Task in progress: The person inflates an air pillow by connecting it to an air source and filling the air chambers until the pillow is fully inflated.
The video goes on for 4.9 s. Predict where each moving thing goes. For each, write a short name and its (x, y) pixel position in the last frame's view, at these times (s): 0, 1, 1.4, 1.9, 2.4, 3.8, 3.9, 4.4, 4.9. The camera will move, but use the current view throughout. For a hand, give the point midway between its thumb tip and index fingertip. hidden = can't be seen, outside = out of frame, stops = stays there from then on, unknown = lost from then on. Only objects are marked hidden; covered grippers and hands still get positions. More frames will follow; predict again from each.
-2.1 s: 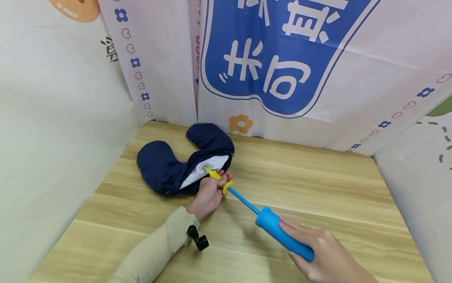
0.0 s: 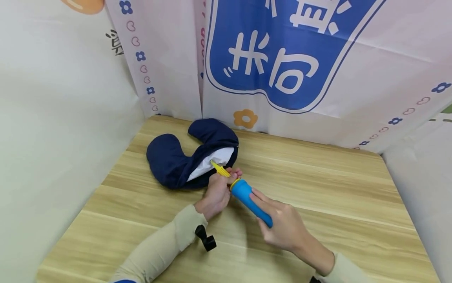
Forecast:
blue hand pump with yellow nozzle: (243, 193) (246, 195) (244, 195) (274, 213) (245, 196) (243, 201) (243, 198) (277, 216) (257, 200)
left hand: (228, 172) (221, 164) (225, 172) (225, 167) (224, 173) (226, 177) (225, 177) (229, 169) (223, 167)
right hand: (248, 207) (252, 210) (248, 207) (280, 228) (250, 208) (249, 211) (246, 210) (287, 233) (264, 215)

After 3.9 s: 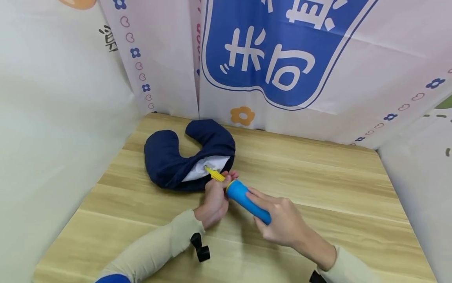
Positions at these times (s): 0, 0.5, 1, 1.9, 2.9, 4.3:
blue hand pump with yellow nozzle: (240, 195) (275, 212) (254, 197) (274, 212) (253, 198) (264, 205)
left hand: (222, 174) (227, 166) (220, 164) (227, 166) (222, 163) (224, 162)
right hand: (243, 207) (284, 229) (261, 212) (282, 228) (260, 213) (272, 221)

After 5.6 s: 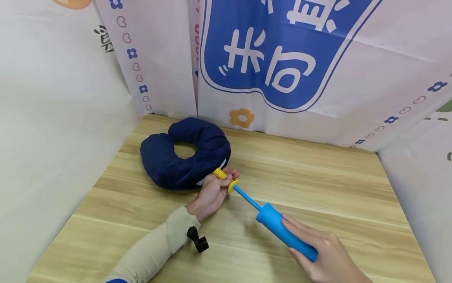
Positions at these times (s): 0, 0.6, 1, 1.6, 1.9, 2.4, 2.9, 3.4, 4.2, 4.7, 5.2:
blue hand pump with yellow nozzle: (268, 216) (246, 197) (254, 198) (281, 216) (254, 200) (254, 204) (278, 222) (242, 198) (272, 217) (248, 205) (236, 199)
right hand: (278, 234) (254, 212) (259, 212) (290, 234) (260, 217) (259, 219) (288, 243) (248, 216) (280, 236) (255, 222) (238, 212)

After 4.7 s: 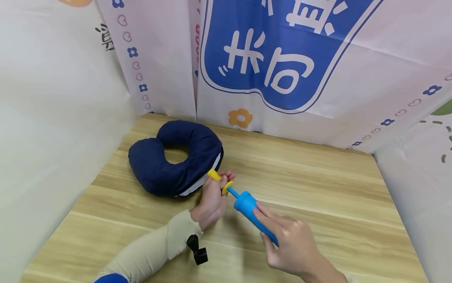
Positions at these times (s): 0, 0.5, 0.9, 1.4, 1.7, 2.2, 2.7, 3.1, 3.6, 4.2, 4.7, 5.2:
navy U-shaped inflatable neck pillow: (186, 171) (186, 171) (183, 171) (183, 171) (181, 171) (185, 172) (190, 172) (187, 171) (206, 174) (213, 177) (215, 171) (223, 179)
blue hand pump with yellow nozzle: (246, 204) (234, 198) (237, 197) (235, 198) (236, 196) (241, 195) (242, 195) (245, 195) (264, 198) (278, 202) (325, 196) (322, 186)
left hand: (219, 173) (219, 175) (202, 178) (193, 168) (196, 167) (197, 167) (198, 167) (200, 168) (211, 173) (220, 181) stops
right hand: (253, 220) (236, 211) (241, 210) (239, 212) (238, 206) (239, 198) (221, 187) (223, 187) (240, 189) (253, 195) (294, 188) (297, 177)

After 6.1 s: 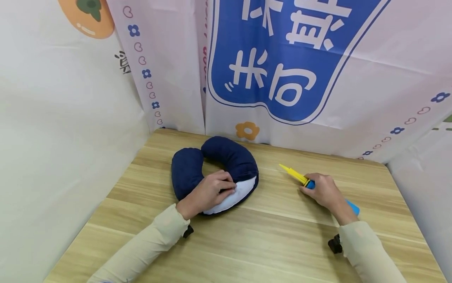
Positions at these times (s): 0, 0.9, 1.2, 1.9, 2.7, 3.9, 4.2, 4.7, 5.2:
right hand: (296, 182) (298, 180) (300, 180) (258, 195) (236, 190) (228, 193) stops

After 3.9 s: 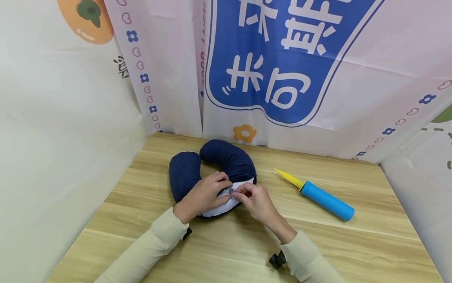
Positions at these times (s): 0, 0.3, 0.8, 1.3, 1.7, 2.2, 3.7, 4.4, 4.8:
left hand: (226, 192) (225, 191) (225, 189) (225, 189) (223, 188) (223, 189) (217, 184) (224, 193) (221, 199)
right hand: (227, 194) (227, 195) (227, 194) (227, 193) (227, 192) (228, 192) (227, 192) (234, 193) (249, 180)

